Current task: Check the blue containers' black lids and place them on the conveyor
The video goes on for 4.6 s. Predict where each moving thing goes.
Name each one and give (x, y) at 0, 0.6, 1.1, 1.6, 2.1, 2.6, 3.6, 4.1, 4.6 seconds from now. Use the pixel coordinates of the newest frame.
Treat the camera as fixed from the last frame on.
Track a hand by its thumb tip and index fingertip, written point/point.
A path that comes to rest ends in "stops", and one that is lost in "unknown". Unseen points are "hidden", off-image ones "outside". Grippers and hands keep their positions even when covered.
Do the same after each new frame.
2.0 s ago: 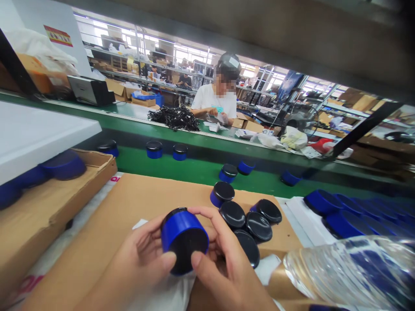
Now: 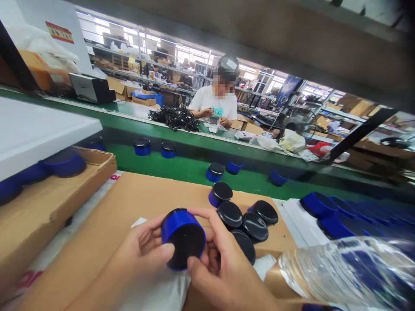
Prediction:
blue round container with black lid: (184, 238) (185, 242) (177, 238) (166, 222) (161, 219) (156, 207) (124, 182) (129, 185) (141, 194)
blue round container with black lid: (215, 172) (215, 172) (215, 172) (215, 172) (206, 162) (194, 161) (157, 196) stops
blue round container with black lid: (233, 165) (233, 165) (233, 165) hidden hidden hidden (194, 176) (201, 161) (206, 159)
left hand: (180, 243)/(183, 219) (185, 244)/(186, 219) (171, 229)/(180, 224) (157, 208)/(169, 208) (154, 207)/(170, 205) (142, 196)/(161, 195) (116, 173)/(127, 170) (121, 176)/(132, 174) (130, 184)/(148, 184)
right hand: (184, 255)/(183, 218) (188, 244)/(186, 220) (217, 213)/(200, 206) (197, 177)/(201, 159) (210, 167)/(215, 158) (196, 167)/(200, 159) (203, 155)/(180, 169) (211, 150)/(195, 159) (216, 147)/(195, 161)

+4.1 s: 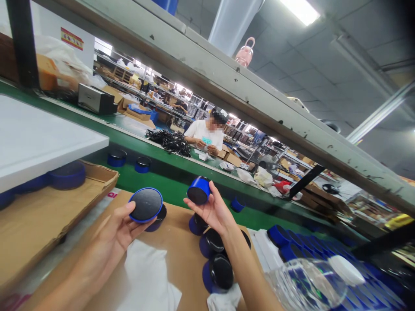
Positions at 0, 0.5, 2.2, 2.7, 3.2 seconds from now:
blue round container with black lid: (145, 206) (156, 215) hidden (164, 270) (164, 297)
blue round container with black lid: (199, 190) (203, 189) (192, 215) (190, 215) (171, 206)
left hand: (141, 197)/(147, 196) (151, 206)/(159, 207) unknown
right hand: (207, 182)/(194, 187) (210, 179)/(194, 190) (201, 201)/(178, 219) (199, 200)/(173, 213) (167, 205)/(179, 191)

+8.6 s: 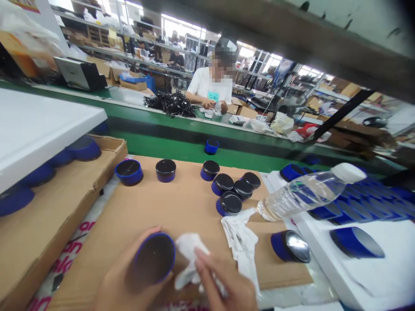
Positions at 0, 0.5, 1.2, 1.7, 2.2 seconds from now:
blue round container with black lid: (152, 262) (160, 186) (180, 108) (170, 100) (178, 123)
blue round container with black lid: (211, 146) (211, 146) (188, 184) (192, 189) (218, 156)
white wiping cloth: (193, 262) (189, 199) stops
left hand: (165, 262)/(159, 232) (179, 190)/(167, 156) (192, 121)/(185, 94) (186, 117)/(177, 89) (187, 129)/(181, 116)
right hand: (206, 257)/(199, 242) (209, 159)/(202, 158) (190, 197)/(185, 173) (197, 197)/(192, 179) (223, 161)/(218, 124)

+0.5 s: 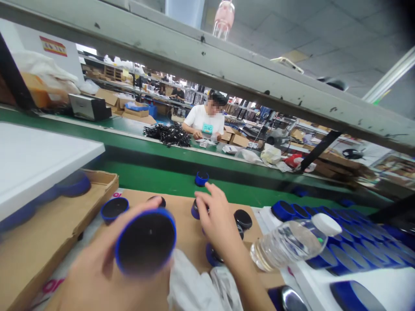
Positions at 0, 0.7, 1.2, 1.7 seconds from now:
blue round container with black lid: (146, 243) (173, 158) (165, 151) (172, 164)
blue round container with black lid: (202, 178) (179, 222) (182, 226) (208, 195)
left hand: (165, 244)/(157, 209) (184, 170)/(179, 145) (178, 166)/(173, 141) (180, 171)/(176, 157)
right hand: (200, 199)/(194, 196) (179, 242)/(177, 210) (187, 241)/(183, 217) (212, 207)/(207, 173)

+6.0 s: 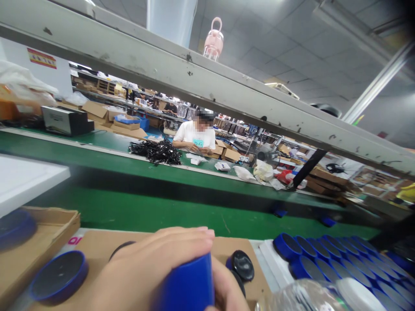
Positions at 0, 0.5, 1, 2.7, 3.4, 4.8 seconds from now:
blue round container with black lid: hidden (191, 273) (201, 251) (206, 259) (188, 236) (180, 242)

